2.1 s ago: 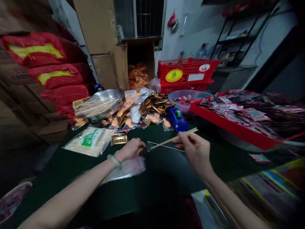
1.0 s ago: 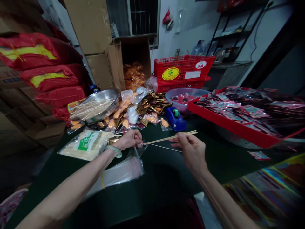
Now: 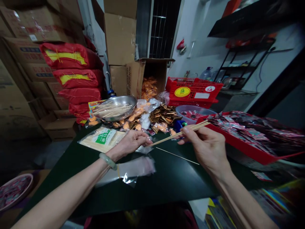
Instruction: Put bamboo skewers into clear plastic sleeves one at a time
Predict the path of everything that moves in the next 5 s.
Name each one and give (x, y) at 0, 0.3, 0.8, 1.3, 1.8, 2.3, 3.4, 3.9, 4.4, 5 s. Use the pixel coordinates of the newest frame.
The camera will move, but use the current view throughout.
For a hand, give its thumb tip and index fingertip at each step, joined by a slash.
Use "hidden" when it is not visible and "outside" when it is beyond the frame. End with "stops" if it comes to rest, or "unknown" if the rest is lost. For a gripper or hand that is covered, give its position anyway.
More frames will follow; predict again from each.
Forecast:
small bunch of bamboo skewers: (178, 134) (161, 146) (157, 150) (178, 166) (182, 183) (184, 186) (163, 199) (182, 202) (181, 190) (175, 195)
clear plastic sleeve: (138, 159) (141, 162) (145, 160) (162, 168) (178, 180) (179, 183) (160, 197) (181, 196) (173, 187) (170, 192)
left hand: (150, 140)/(152, 144) (154, 137)/(155, 140) (150, 126)/(151, 129) (156, 169)/(153, 175) (189, 178)/(183, 187) (192, 170)/(191, 187) (171, 171)/(175, 182) (186, 184)/(190, 194) (181, 159)/(183, 163) (177, 170)/(177, 169)
right hand: (182, 128)/(180, 130) (162, 139)/(163, 145) (159, 142)/(160, 149) (189, 158)/(188, 162) (195, 174)/(192, 178) (197, 168)/(199, 153) (177, 172)/(170, 175) (215, 182)/(210, 185) (225, 215)/(217, 209) (184, 177)/(183, 178)

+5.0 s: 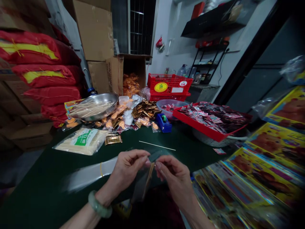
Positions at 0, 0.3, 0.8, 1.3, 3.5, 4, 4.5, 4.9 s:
small bunch of bamboo skewers: (148, 181) (147, 176) (142, 192) (140, 201) hidden hidden hidden hidden
clear plastic sleeve: (143, 179) (142, 176) (138, 190) (135, 199) hidden hidden hidden hidden
single bamboo skewer: (157, 146) (157, 146) (157, 146) (157, 146) (155, 147) (163, 156) (159, 152) (157, 150)
left hand: (149, 158)/(150, 157) (143, 155)/(143, 156) (144, 161)/(144, 156) (139, 166)/(143, 171) (111, 132)/(114, 133) unknown
right hand: (156, 163)/(156, 164) (155, 162)/(154, 161) (152, 165)/(151, 165) (155, 170)/(152, 175) (160, 146)/(157, 147) (160, 152)/(155, 150) (139, 142)/(134, 142) (109, 137)/(108, 139)

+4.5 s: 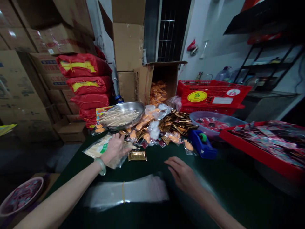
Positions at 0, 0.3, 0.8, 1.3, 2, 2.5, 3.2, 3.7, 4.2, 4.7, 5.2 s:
single bamboo skewer: (196, 183) (192, 178) (192, 178) (192, 178) (192, 178) hidden hidden hidden hidden hidden hidden
skewer bundle with white label: hidden hidden hidden hidden (198, 164) (195, 161) (188, 163) (186, 166) stops
small bunch of bamboo skewers: hidden hidden hidden hidden hidden hidden hidden (174, 152) (192, 160) (227, 174) (219, 196)
left hand: (130, 147)/(126, 140) (120, 151)/(121, 155) (117, 162)/(117, 167) (117, 160)/(117, 166) (183, 173)/(189, 158) (186, 159)/(182, 161) (173, 153)/(169, 153) (164, 150)/(162, 154) unknown
right hand: (171, 167)/(164, 164) (134, 151)/(132, 152) (119, 150)/(120, 146) unknown

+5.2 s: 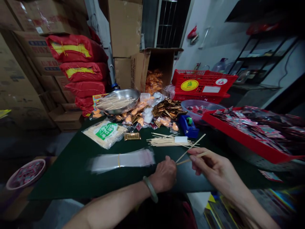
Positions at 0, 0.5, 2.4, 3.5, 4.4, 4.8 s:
small bunch of bamboo skewers: (190, 155) (192, 161) (173, 148) (165, 141) (170, 138) (163, 139)
left hand: (172, 174)/(173, 169) (173, 172)/(172, 177) (145, 153)/(147, 154) (142, 149)/(141, 152) (139, 148)/(140, 152) (141, 148)/(141, 154)
right hand: (192, 155)/(193, 153) (185, 163)/(187, 167) (178, 143)/(177, 146) (168, 137)/(166, 140) (175, 132)/(173, 136) (162, 135)/(161, 140)

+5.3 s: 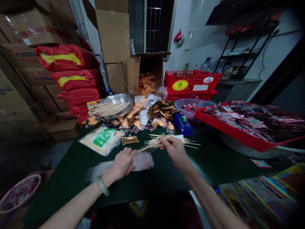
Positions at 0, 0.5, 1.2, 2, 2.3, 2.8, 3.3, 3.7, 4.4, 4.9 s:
small bunch of bamboo skewers: (155, 142) (146, 144) (141, 165) (129, 176) (142, 185) (126, 190) (141, 194) (147, 195) (148, 173) (156, 167)
clear plastic sleeve: (135, 157) (139, 157) (135, 165) (127, 174) (137, 183) (124, 189) (137, 192) (143, 194) (142, 173) (151, 165)
left hand: (135, 163)/(137, 155) (152, 140)/(153, 138) (147, 140)/(149, 140) (147, 144)/(148, 147) (145, 147)/(148, 151) (148, 156)/(146, 165) (156, 165)/(165, 167) (164, 165)/(161, 177) (149, 147)/(154, 145) (161, 144)/(166, 145)
right hand: (160, 136)/(160, 140) (150, 143)/(148, 144) (156, 127)/(156, 125) (148, 141)/(146, 137) (147, 140)/(148, 142) (152, 149)/(149, 155) (176, 147)/(172, 152) (169, 162)/(163, 163) (222, 179)/(219, 190) (191, 172)/(183, 151)

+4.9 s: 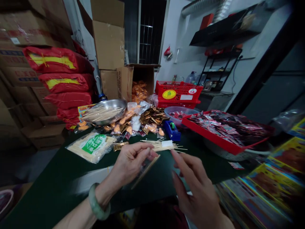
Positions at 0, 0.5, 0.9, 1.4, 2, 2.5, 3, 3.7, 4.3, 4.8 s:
small bunch of bamboo skewers: (145, 172) (146, 183) (153, 195) (145, 196) (134, 188) (101, 117) hidden hidden hidden hidden
clear plastic sleeve: (141, 170) (140, 182) (146, 193) (140, 195) (131, 185) (99, 117) hidden hidden hidden hidden
small bunch of bamboo skewers: hidden hidden hidden hidden hidden hidden hidden (160, 144) (163, 154) (157, 157)
left hand: (150, 150)/(155, 150) (154, 151)/(158, 151) (145, 156)/(146, 155) (140, 156)/(145, 160) (133, 145)/(137, 150) (103, 108)/(104, 111) (122, 113)/(122, 112) (159, 156)/(155, 164) (130, 152)/(133, 155) unknown
right hand: (177, 175)/(169, 155) (157, 161)/(154, 163) (154, 160)/(152, 160) (154, 160)/(151, 162) (142, 153)/(146, 148) (158, 144)/(155, 143) (156, 138)/(158, 143) (155, 145)/(159, 149) (170, 144)/(171, 146) (161, 148)/(164, 153)

